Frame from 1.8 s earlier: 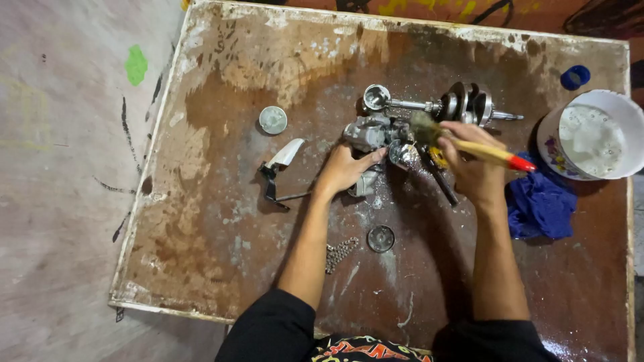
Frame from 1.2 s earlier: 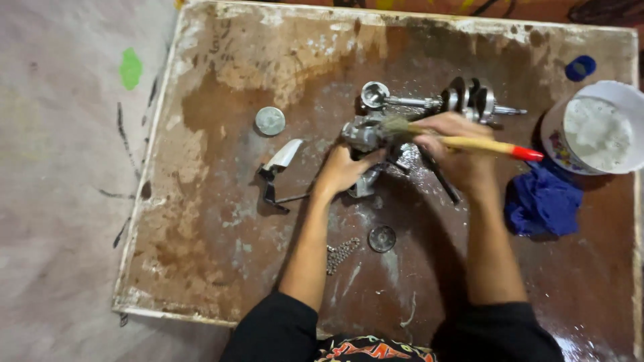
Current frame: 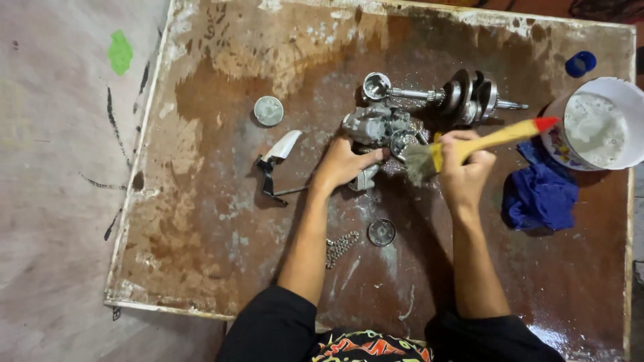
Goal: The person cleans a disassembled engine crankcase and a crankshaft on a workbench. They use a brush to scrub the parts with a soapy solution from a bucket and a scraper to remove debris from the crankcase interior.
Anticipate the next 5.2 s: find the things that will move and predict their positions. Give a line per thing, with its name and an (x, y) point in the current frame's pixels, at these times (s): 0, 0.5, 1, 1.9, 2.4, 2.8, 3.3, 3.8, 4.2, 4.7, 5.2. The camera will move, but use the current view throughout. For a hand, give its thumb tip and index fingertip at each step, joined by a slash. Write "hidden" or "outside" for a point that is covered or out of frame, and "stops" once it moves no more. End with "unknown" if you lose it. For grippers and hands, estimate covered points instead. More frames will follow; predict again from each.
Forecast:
wooden paintbrush with red tip: (477, 145) (466, 146) (471, 143) (490, 114) (448, 87) (446, 89) (457, 106) (464, 98) (427, 88) (420, 117) (428, 103)
right hand: (448, 137)/(444, 138) (431, 142)/(423, 151) (432, 137)/(424, 144) (457, 110)/(446, 113) (422, 93)/(418, 98) (425, 92)/(419, 108) (429, 105)/(424, 118) (439, 85)/(428, 86) (405, 79)/(401, 90) (396, 116)/(403, 115) (385, 104)/(387, 113)

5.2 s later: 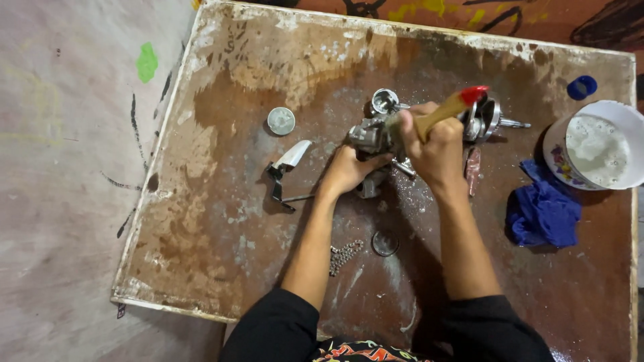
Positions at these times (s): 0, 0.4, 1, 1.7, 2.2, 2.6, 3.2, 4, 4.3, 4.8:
wooden paintbrush with red tip: (436, 117) (427, 148) (386, 162) (404, 163) (404, 153) (453, 145) (489, 148) (481, 118) (471, 107) (641, 144)
left hand: (390, 158)/(384, 141) (387, 158)/(381, 146) (373, 158)/(373, 145) (387, 158)/(379, 139) (386, 156)/(377, 150) (391, 156)/(380, 139) (391, 156)/(378, 134) (389, 154)/(379, 139) (389, 156)/(379, 139) (399, 171)/(386, 139)
right hand: (395, 116)/(396, 125) (402, 156)/(405, 144) (365, 168)/(380, 134) (385, 168)/(393, 133) (384, 159)/(386, 161) (427, 154)/(428, 161) (446, 132)/(441, 138) (450, 109)/(439, 122) (448, 109)/(450, 133) (618, 138)/(621, 141)

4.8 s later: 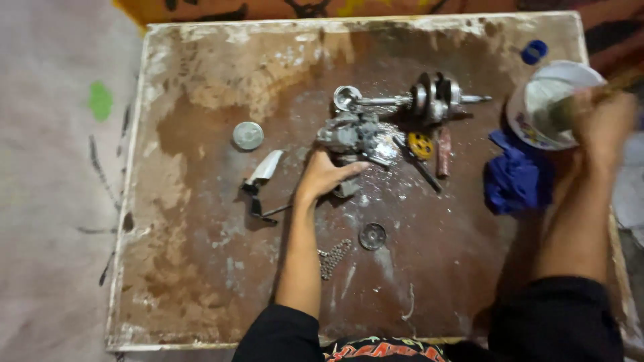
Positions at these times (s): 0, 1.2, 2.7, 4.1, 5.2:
wooden paintbrush with red tip: (589, 103) (586, 92) (600, 80) hidden (417, 125)
right hand: (567, 100)/(571, 102) (552, 103)/(558, 102) (597, 78)/(594, 82) unknown

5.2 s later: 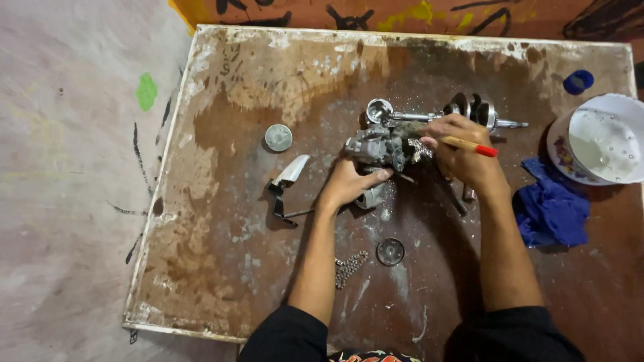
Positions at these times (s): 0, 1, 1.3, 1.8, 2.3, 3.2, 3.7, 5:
wooden paintbrush with red tip: (449, 140) (437, 129) (426, 135) (443, 138) (443, 161) (457, 171) (436, 167) (446, 209)
right hand: (418, 142)/(417, 133) (429, 119)/(422, 134) (421, 126)/(413, 124) (428, 130)/(421, 129) (429, 147)/(429, 144) (440, 150)/(432, 151) (431, 152)/(427, 153) (418, 221)/(434, 217)

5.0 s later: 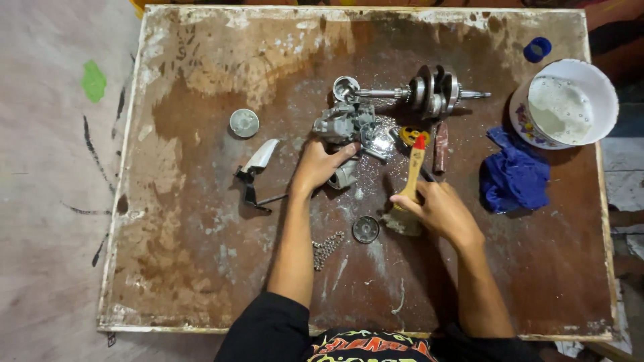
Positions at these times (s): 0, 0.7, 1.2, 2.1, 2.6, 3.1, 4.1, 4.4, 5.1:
flat reddish scraper strip: (440, 147) (441, 144) (389, 136) (381, 136) (383, 136) (382, 136) (376, 130) (405, 137) (382, 122)
right hand: (393, 201)/(408, 196) (447, 159)/(457, 150) (398, 148)/(395, 137) (389, 135)/(384, 124) (379, 154)/(383, 133) (385, 150)/(376, 130) (379, 136)/(372, 127) (403, 127)/(399, 118) (387, 137)/(377, 116)

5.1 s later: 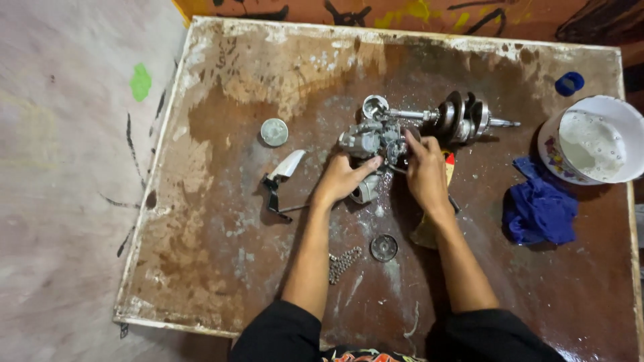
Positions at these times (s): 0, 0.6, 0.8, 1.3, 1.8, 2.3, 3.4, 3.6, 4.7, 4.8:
flat reddish scraper strip: (411, 141) (414, 151) (413, 155) (412, 164) (409, 177) (400, 175) (410, 167) (419, 172) (399, 169) (403, 171)
left hand: (379, 162)/(371, 145) (381, 180)/(371, 148) (377, 185)/(374, 149) (377, 182)/(378, 167) (375, 190)/(364, 144) (374, 172)/(349, 146) (375, 166)/(347, 144) stops
right hand: (413, 156)/(404, 134) (415, 157)/(411, 139) (412, 148)/(411, 138) (408, 153)/(406, 153) (406, 160)/(408, 159) (399, 165)/(400, 163) (408, 177)/(401, 166) (422, 177)/(419, 168) (404, 161)/(404, 153) (407, 163)/(406, 156)

